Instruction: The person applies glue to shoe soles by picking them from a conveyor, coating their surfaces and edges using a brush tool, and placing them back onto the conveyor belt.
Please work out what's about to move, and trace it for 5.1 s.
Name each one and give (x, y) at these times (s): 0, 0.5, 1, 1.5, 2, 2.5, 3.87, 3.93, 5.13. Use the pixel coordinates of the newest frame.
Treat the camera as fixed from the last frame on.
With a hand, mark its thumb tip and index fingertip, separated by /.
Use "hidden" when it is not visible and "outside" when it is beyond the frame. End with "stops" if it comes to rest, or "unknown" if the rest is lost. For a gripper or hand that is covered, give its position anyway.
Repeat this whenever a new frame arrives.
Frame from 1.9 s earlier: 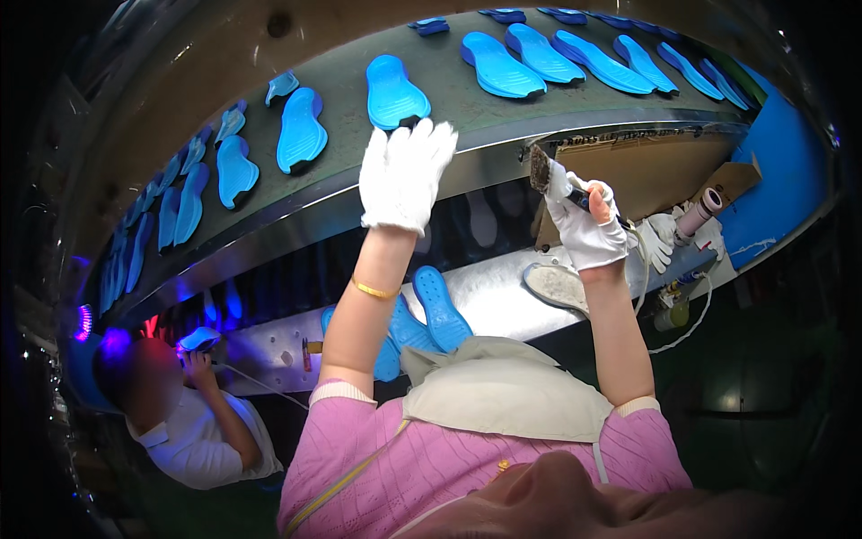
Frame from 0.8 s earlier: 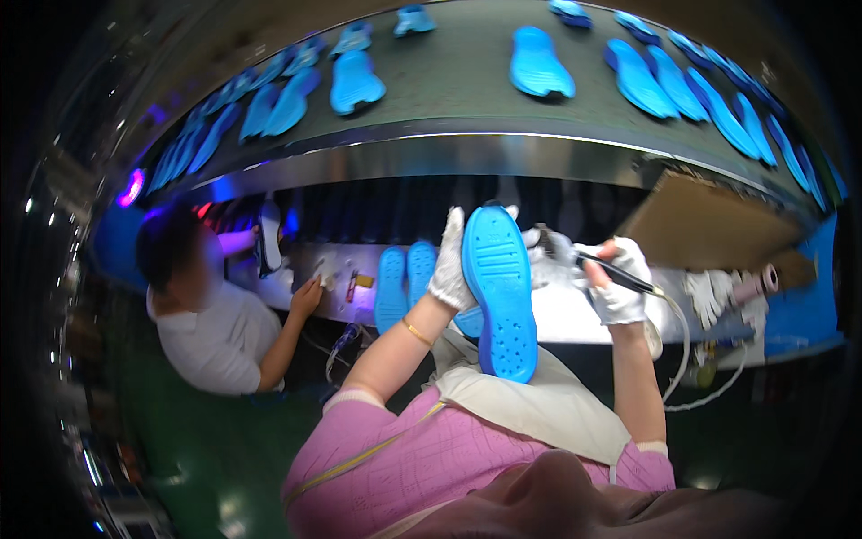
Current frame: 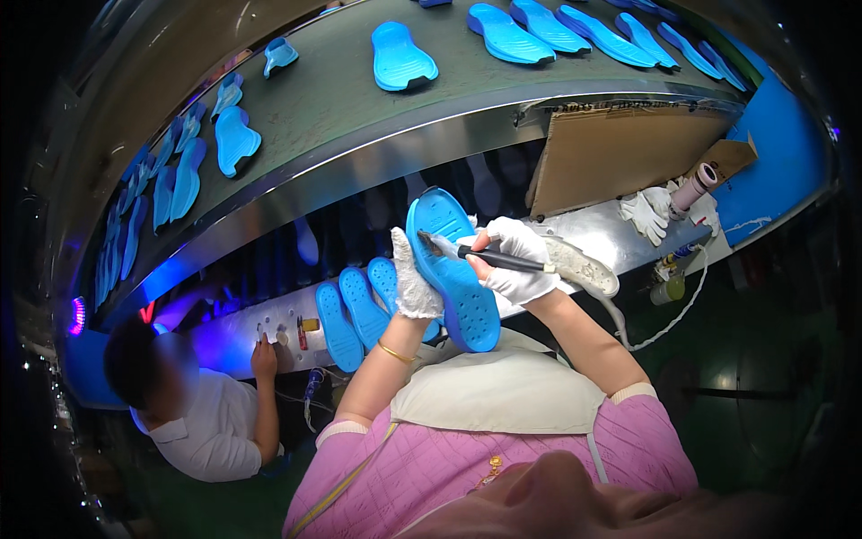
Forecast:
black-handled glue brush with hose: (488, 256) (497, 290) (474, 277) (480, 283) (483, 277) (494, 268) (483, 286) (477, 295) (467, 306)
blue shoe sole: (453, 269) (452, 269) (377, 227) (386, 217) (443, 219) (436, 231) (443, 262) (436, 261) (391, 212)
left hand: (389, 229)/(450, 216) (412, 260)/(461, 254) (328, 260)/(414, 195) (330, 262)/(423, 190) (438, 188)/(450, 199) (434, 191)/(449, 202) (387, 234)/(452, 217) (383, 233)/(447, 215) (339, 244)/(415, 190)
right hand: (467, 260)/(478, 249) (484, 300)/(487, 292) (464, 284)/(466, 280) (472, 301)/(475, 291) (477, 295)/(478, 286) (481, 283)/(483, 279) (469, 294)/(472, 281) (466, 297)/(468, 286) (462, 306)/(467, 300)

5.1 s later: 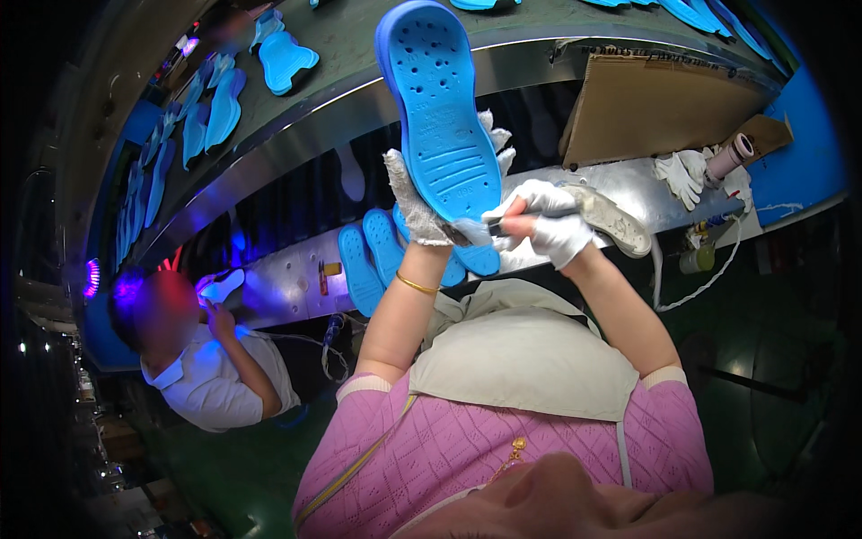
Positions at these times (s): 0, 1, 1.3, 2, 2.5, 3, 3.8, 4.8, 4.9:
black-handled glue brush with hose: (512, 226) (512, 213) (543, 191) (574, 158) (575, 158) (579, 154) (561, 163) (499, 238) (515, 244)
blue shoe sole: (439, 121) (510, 144) (533, 156) (498, 153) (446, 90) outside stops
blue shoe sole: (285, 62) (285, 62) (285, 62) (285, 62) (285, 62) (285, 62) (415, 241) (465, 227) (468, 239)
left hand: (383, 154)/(461, 110) (467, 108)/(499, 128) (501, 120)/(519, 146) (451, 134)/(507, 146) (393, 87)/(467, 86) (384, 47)/(382, 26) (302, 117)/(342, 152) (388, 165)/(472, 154) (393, 179)/(475, 169)
right hand: (506, 226)/(512, 221) (506, 228)/(505, 219) (532, 216)/(534, 205) (562, 159)/(569, 147) (573, 170)/(575, 168) (563, 162)/(573, 155) (542, 166)/(555, 152) (488, 239)/(494, 228) (503, 256)/(510, 244)

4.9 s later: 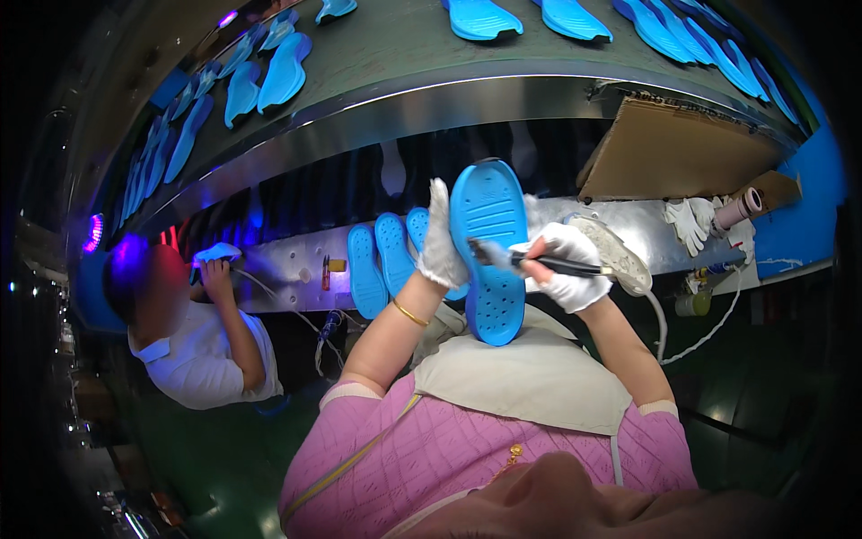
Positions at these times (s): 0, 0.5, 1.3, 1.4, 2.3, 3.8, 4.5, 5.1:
black-handled glue brush with hose: (536, 261) (523, 263) (544, 254) (542, 244) (565, 225) (531, 272) (521, 267) (532, 254)
blue shoe sole: (490, 251) (467, 195) (495, 167) (504, 166) (473, 148) (483, 213) (499, 186) (479, 170)
left hand: (430, 183)/(506, 186) (409, 191)/(503, 176) (444, 181)/(497, 149) (462, 170)/(504, 155) (441, 127)/(480, 133) (419, 174)/(500, 170) (439, 190)/(512, 178) (411, 184)/(490, 158)
right hand: (523, 271)/(531, 261) (513, 268)/(517, 259) (528, 272)/(534, 258) (527, 267)/(535, 256) (547, 240)/(553, 230) (517, 271)/(525, 268) (510, 271)/(518, 262) (512, 260)/(520, 254)

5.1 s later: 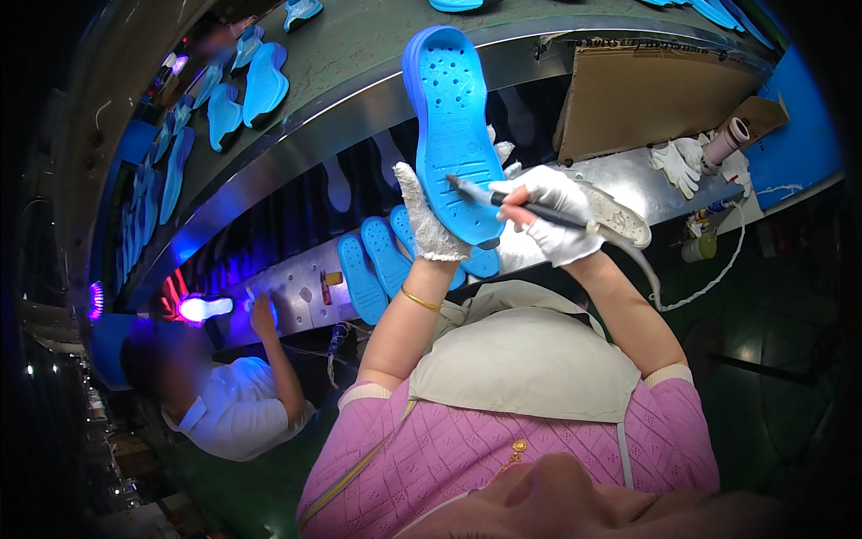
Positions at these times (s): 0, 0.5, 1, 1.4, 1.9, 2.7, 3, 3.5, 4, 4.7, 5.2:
black-handled glue brush with hose: (523, 205) (507, 234) (508, 238) (499, 221) (548, 196) (572, 142) (571, 158) (530, 105) (554, 140) (513, 154) (551, 155)
blue shoe sole: (455, 137) (434, 115) (462, 119) (488, 133) (508, 166) (483, 159) (470, 148) (466, 147) (335, 21) (356, 25) (356, 25)
blue shoe sole: (224, 115) (224, 115) (224, 115) (224, 115) (224, 115) (224, 115) (224, 115) (224, 115) (224, 115) (209, 114) (270, 218)
left hand: (392, 162)/(464, 126) (377, 155)/(450, 107) (382, 130)/(471, 115) (431, 115)/(478, 124) (480, 132)/(502, 155) (430, 147)/(488, 154) (415, 158)/(476, 153) (398, 152)/(479, 138) (323, 42)/(345, 13) (254, 131)/(245, 120) (169, 174)/(206, 198)
right hand: (504, 216)/(510, 207) (499, 238)/(503, 228) (504, 256)/(505, 245) (496, 236)/(494, 226) (531, 221)/(531, 209) (554, 159)/(557, 150) (551, 170)/(552, 166) (520, 128)/(525, 120) (540, 146)/(551, 132) (505, 169)/(511, 152) (539, 163)/(549, 146)

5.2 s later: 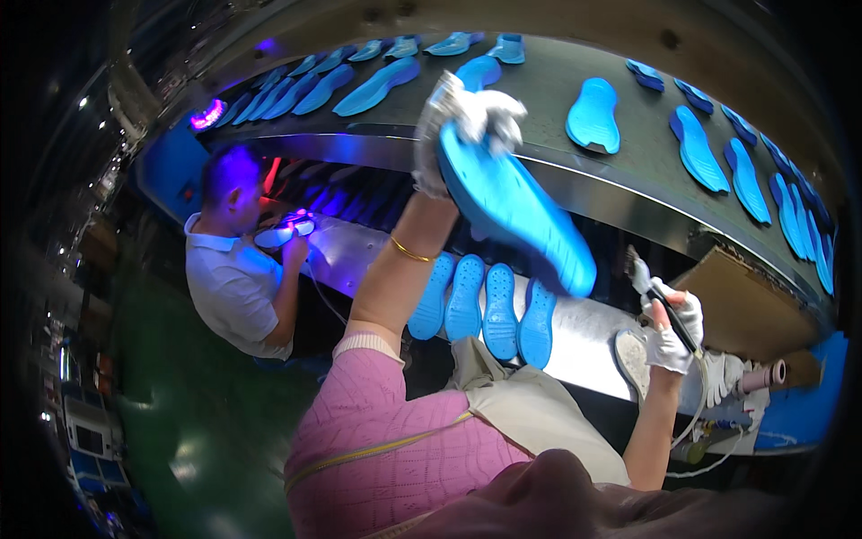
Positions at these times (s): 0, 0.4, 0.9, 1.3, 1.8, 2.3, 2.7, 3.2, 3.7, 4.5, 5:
black-handled glue brush with hose: (663, 305) (629, 307) (631, 314) (594, 340) (615, 346) (592, 344) (601, 344) (609, 349) (605, 334) (638, 333) (624, 343)
blue shoe sole: (515, 208) (575, 321) (596, 321) (584, 314) (585, 302) (576, 245) (581, 235) (617, 260) (603, 271) (557, 297) (593, 327)
left hand: (444, 99)/(464, 146) (541, 242)/(597, 264) (566, 256)/(605, 273) (553, 243)/(606, 272) (548, 268)/(590, 293) (504, 231)/(603, 233) (506, 231)/(605, 225) (583, 246)/(623, 257) (625, 241)/(616, 262) (547, 247)/(584, 282) (566, 273)/(601, 293)
right hand: (652, 305)/(665, 298) (616, 304)/(630, 300) (615, 310)/(626, 306) (588, 336)/(599, 335) (602, 348)/(609, 343) (591, 343)/(598, 337) (597, 345)/(602, 338) (593, 358)/(598, 349) (593, 340)/(599, 338) (625, 332)/(637, 324) (610, 337)/(625, 329)

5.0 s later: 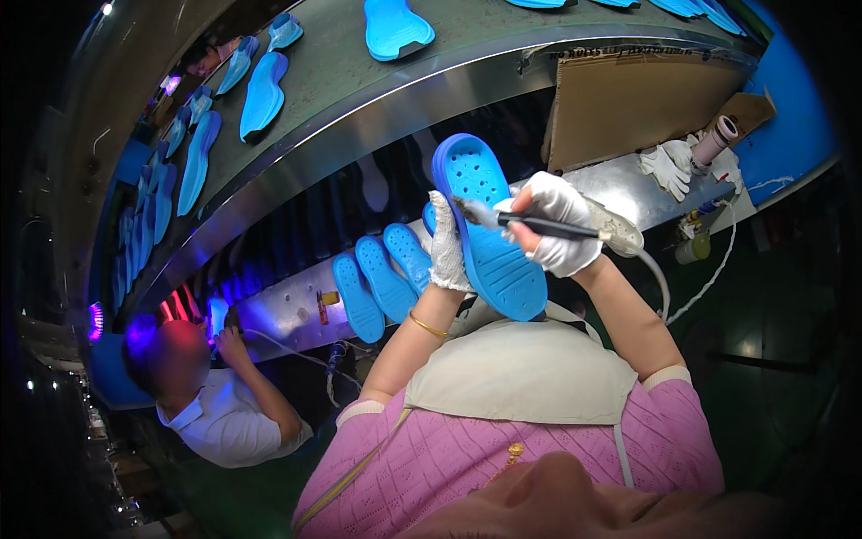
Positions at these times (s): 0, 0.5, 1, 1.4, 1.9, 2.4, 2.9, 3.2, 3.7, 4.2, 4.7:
black-handled glue brush with hose: (525, 221) (507, 261) (534, 226) (516, 251) (522, 230) (517, 253) (510, 240) (520, 230) (539, 215) (491, 249) (557, 115)
blue shoe sole: (488, 226) (458, 207) (460, 207) (450, 153) (420, 152) (437, 143) (491, 178) (497, 189) (483, 162) (458, 166) (466, 197)
left hand: (429, 196)/(483, 185) (402, 184)/(468, 164) (381, 195)/(464, 167) (391, 188)/(466, 148) (364, 188)/(441, 135) (368, 157)/(457, 133) (448, 145)/(478, 163) (475, 150)/(495, 171) (424, 147)/(486, 154) (405, 172)/(474, 155) (410, 200)/(480, 190)
right hand: (508, 224)/(513, 208) (499, 253)/(496, 243) (518, 238)/(521, 224) (507, 254)/(509, 244) (509, 241)/(507, 231) (508, 271)/(510, 258) (498, 262)/(497, 255) (508, 248)/(508, 245) (521, 230)/(524, 220) (477, 249)/(480, 237) (532, 114)/(536, 107)

